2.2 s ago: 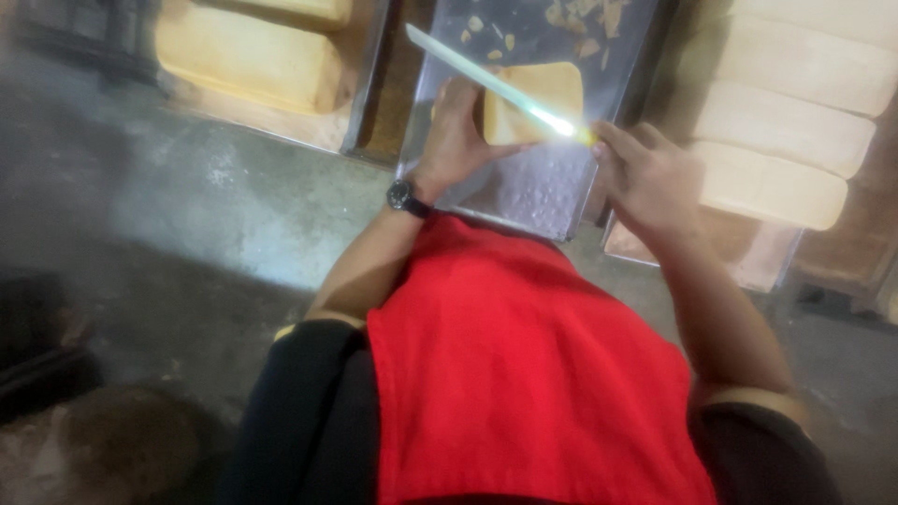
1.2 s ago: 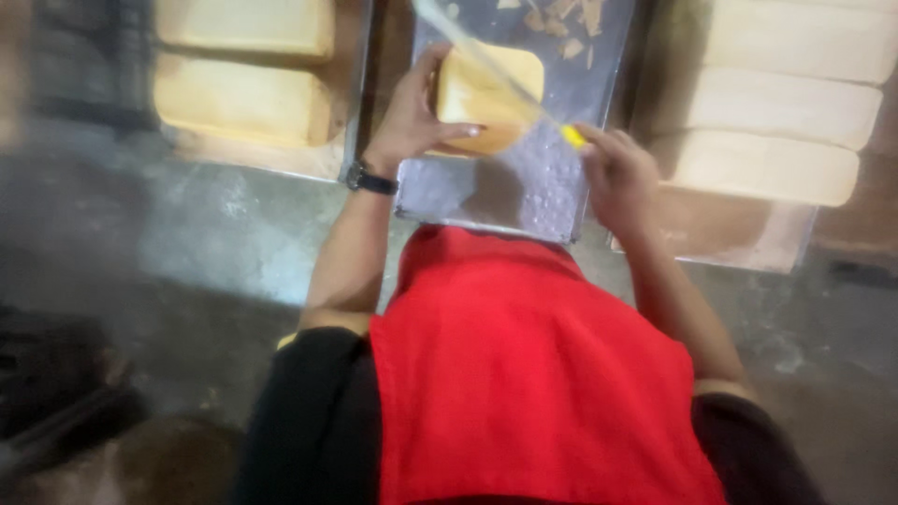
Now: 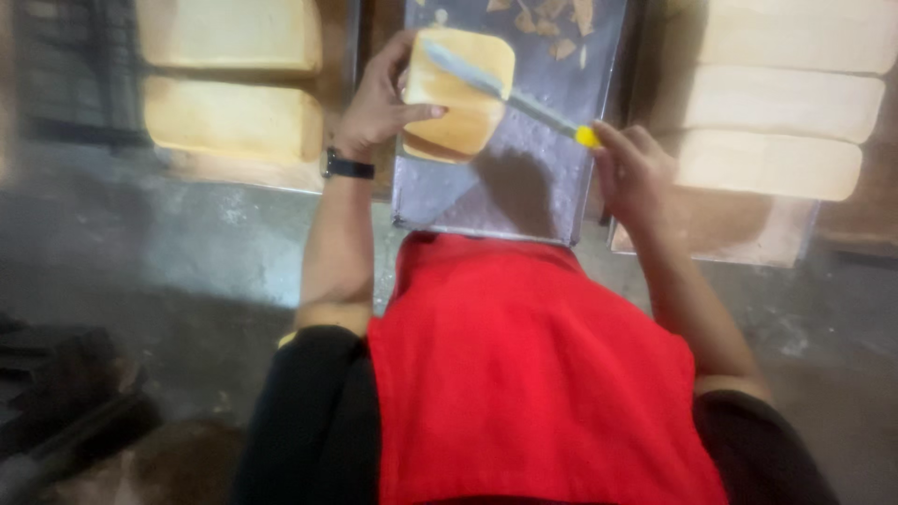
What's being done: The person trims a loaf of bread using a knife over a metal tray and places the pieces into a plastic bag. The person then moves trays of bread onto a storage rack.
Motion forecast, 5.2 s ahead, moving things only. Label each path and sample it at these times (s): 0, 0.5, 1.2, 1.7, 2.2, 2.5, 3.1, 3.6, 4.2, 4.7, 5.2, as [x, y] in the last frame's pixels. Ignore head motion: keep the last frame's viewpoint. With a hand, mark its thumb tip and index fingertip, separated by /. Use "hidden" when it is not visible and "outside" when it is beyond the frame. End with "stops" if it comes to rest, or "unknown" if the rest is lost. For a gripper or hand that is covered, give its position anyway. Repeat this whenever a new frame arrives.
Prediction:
long knife with yellow and green handle: [533, 108] [569, 86] [585, 124] [575, 132] [576, 127] [579, 125] [603, 114] [544, 121] [494, 74] [562, 69] [512, 93]
golden loaf of bread: [456, 93] [466, 94] [471, 96] [475, 98] [478, 96] [467, 94] [450, 92] [445, 81] [472, 99] [473, 102] [479, 115]
left hand: [447, 116]/[434, 36] [454, 82]/[443, 18] [412, 79]/[462, 60] [418, 71]/[472, 51] [423, 74]/[476, 57] [415, 74]/[464, 60] [398, 83]/[445, 62] [402, 94]/[445, 70] [423, 96]/[461, 82] [425, 100]/[468, 84] [429, 105]/[464, 95]
right hand: [596, 147]/[597, 125] [576, 144]/[578, 126] [582, 148]/[586, 126] [611, 187]/[621, 164] [603, 184]/[598, 168] [597, 184]/[578, 187] [597, 180]/[577, 185] [580, 181]/[564, 187] [563, 129]/[568, 93] [604, 127]/[615, 90] [577, 140]/[581, 105]

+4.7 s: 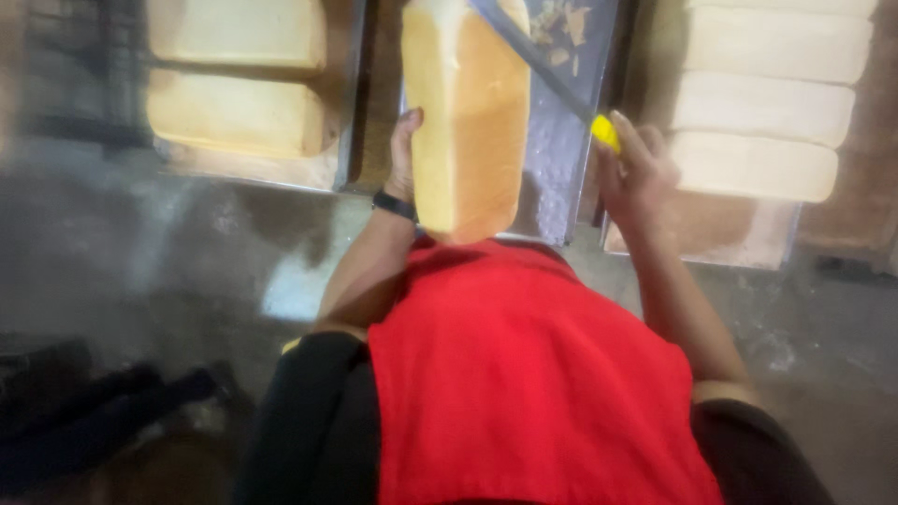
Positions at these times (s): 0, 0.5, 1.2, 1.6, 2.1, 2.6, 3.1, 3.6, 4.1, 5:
long knife with yellow and green handle: [554, 84] [505, 107] [471, 87] [576, 76] [591, 48] [585, 34] [558, 90] [472, 124] [490, 137] [529, 123]
golden loaf of bread: [467, 115] [474, 127] [481, 144] [452, 117] [480, 115] [446, 114] [434, 106] [405, 96] [392, 100] [362, 95]
left hand: [420, 114]/[462, 98] [424, 118]/[459, 107] [436, 128]/[466, 123] [399, 107]/[447, 90] [471, 113]/[451, 63] [411, 110]/[447, 86] [381, 111]/[419, 71] [318, 100]/[357, 57] [303, 92]/[345, 50] [279, 98]/[314, 50]
right hand: [596, 140]/[607, 105] [570, 153]/[573, 120] [556, 131]/[561, 100] [586, 134]/[590, 122] [547, 89]/[543, 81] [539, 68]/[546, 50] [544, 145]/[525, 143] [531, 170]/[536, 148] [547, 178]/[552, 156] [561, 170]/[572, 166]

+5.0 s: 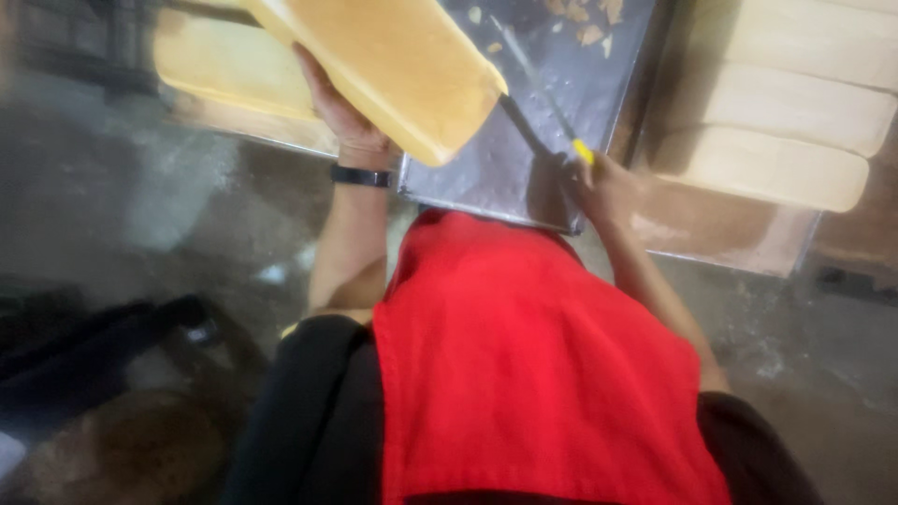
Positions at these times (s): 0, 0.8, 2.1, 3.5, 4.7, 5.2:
long knife with yellow and green handle: [553, 108] [533, 111] [533, 111] [480, 48] [519, 10] outside
golden loaf of bread: [386, 59] [423, 67] [534, 114] [478, 93] [491, 85] [492, 99]
left hand: [298, 53]/[339, 5] [344, 43]/[401, 8] [471, 57]/[525, 56] [417, 59]/[467, 45] [450, 78]/[485, 77] [455, 98]/[488, 85]
right hand: [580, 161]/[591, 157] [573, 62]/[612, 6] [553, 87]/[565, 65] [574, 102]/[581, 65] [582, 81]/[593, 44] [588, 74]/[600, 47]

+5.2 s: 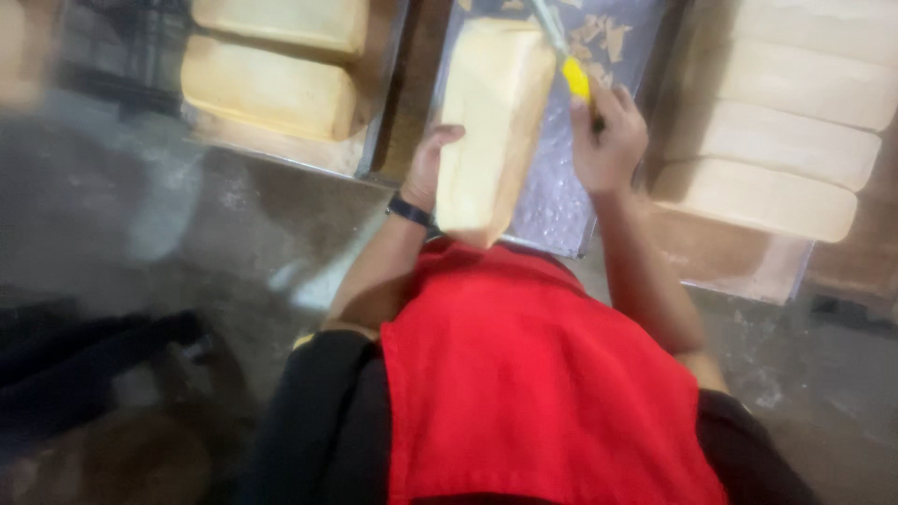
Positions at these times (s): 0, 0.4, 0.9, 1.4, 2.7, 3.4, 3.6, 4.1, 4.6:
long knife with yellow and green handle: [557, 39] [567, 71] [532, 106] [530, 107] [518, 91] [518, 119] [518, 126] stops
golden loaf of bread: [492, 129] [469, 121] [447, 114] [448, 119] [447, 127] [540, 133] [626, 169] [756, 282] [753, 242]
left hand: [458, 128]/[489, 116] [424, 115]/[468, 97] [403, 112]/[446, 87] [404, 112]/[446, 89] [405, 133]/[438, 102] [518, 169]/[513, 96] [570, 213]/[583, 120] [652, 266]/[655, 221] [618, 244]/[607, 217]
right hand: [581, 108]/[592, 84] [586, 119]/[586, 101] [590, 167]/[592, 148] [589, 166]/[591, 147] [564, 154]/[568, 136] [561, 167]/[543, 140] [674, 191]/[624, 153] [790, 318]/[762, 271] [719, 276]/[754, 288]

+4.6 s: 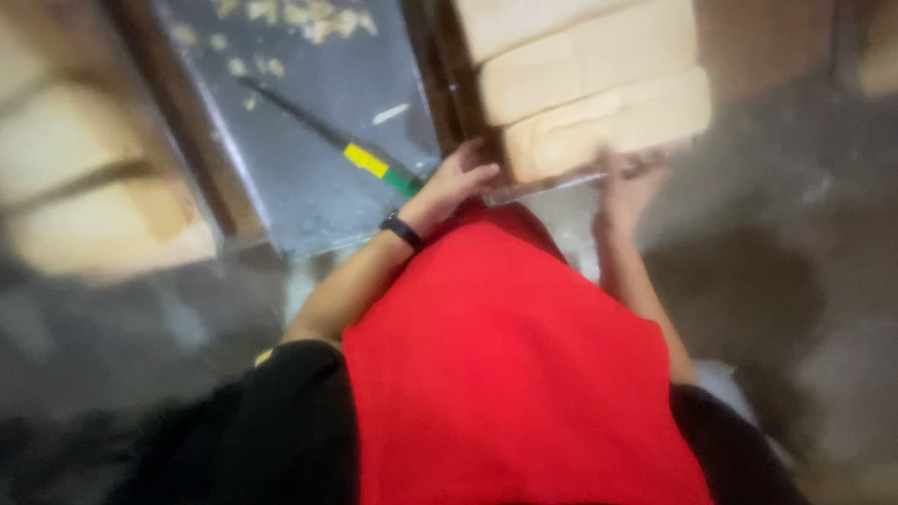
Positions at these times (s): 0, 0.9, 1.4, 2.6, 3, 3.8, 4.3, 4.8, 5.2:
long knife with yellow and green handle: [334, 137] [334, 137] [334, 137] [379, 26] [309, 37] [215, 158] [243, 150] [357, 71] [385, 49]
golden loaf of bread: [105, 227] [105, 227] [69, 147] [170, 150] [156, 151] [142, 181] [146, 182] [158, 177] [122, 192]
left hand: [493, 169]/[485, 140] [312, 167]/[315, 144] [175, 177]/[199, 155] [254, 181]/[189, 120] [272, 180]/[202, 113] [284, 169]/[216, 96] [280, 167]/[208, 93] [276, 159]/[210, 86] [254, 173]/[182, 98]
right hand: [619, 153]/[665, 148] [326, 140]/[292, 84] [199, 173]/[143, 100] [413, 73]/[427, 64] [382, 67]/[390, 55] [322, 153]/[294, 136] [341, 144]/[314, 134] [429, 106]/[431, 97] [424, 116]/[427, 112]

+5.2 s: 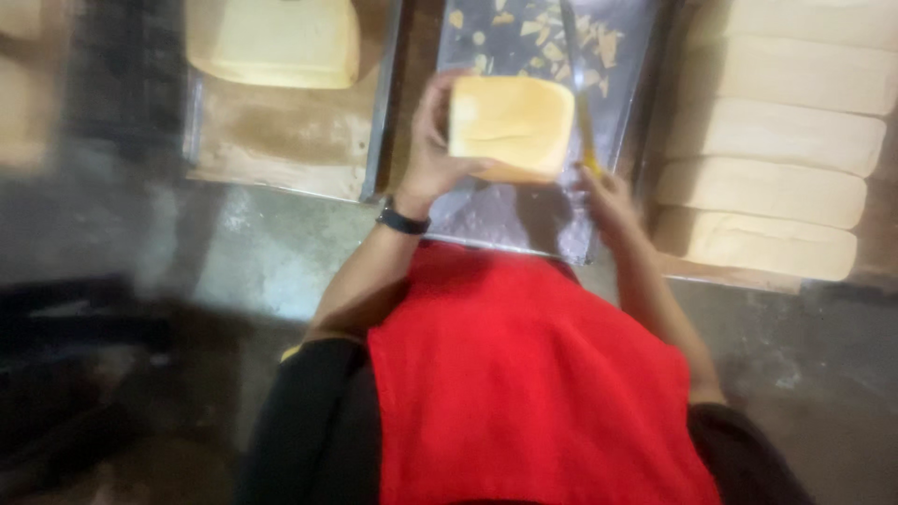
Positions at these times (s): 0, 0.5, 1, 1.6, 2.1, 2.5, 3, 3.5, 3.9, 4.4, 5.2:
long knife with yellow and green handle: [582, 105] [655, 64] [547, 106] [493, 149] [522, 141] [523, 111] [518, 116] [585, 110] [498, 136] [525, 147] [572, 140]
golden loaf of bread: [511, 128] [534, 123] [516, 132] [531, 126] [527, 122] [526, 127] [533, 124] [507, 121] [489, 118] [478, 120] [470, 119]
left hand: [500, 160]/[472, 75] [496, 197]/[472, 94] [513, 177]/[481, 86] [532, 173]/[500, 83] [527, 167]/[491, 81] [526, 169]/[490, 85] [534, 168]/[491, 83] [507, 166]/[468, 80] [486, 163]/[456, 74] [472, 165]/[450, 72] [463, 154]/[446, 67]
right hand: [587, 171]/[582, 169] [603, 137]/[598, 126] [586, 144]/[575, 127] [568, 170]/[571, 144] [601, 163]/[609, 146] [601, 159]/[609, 140] [588, 160]/[598, 143] [639, 158]/[636, 141] [571, 169]/[576, 146] [589, 174]/[596, 156] [626, 173]/[640, 150]

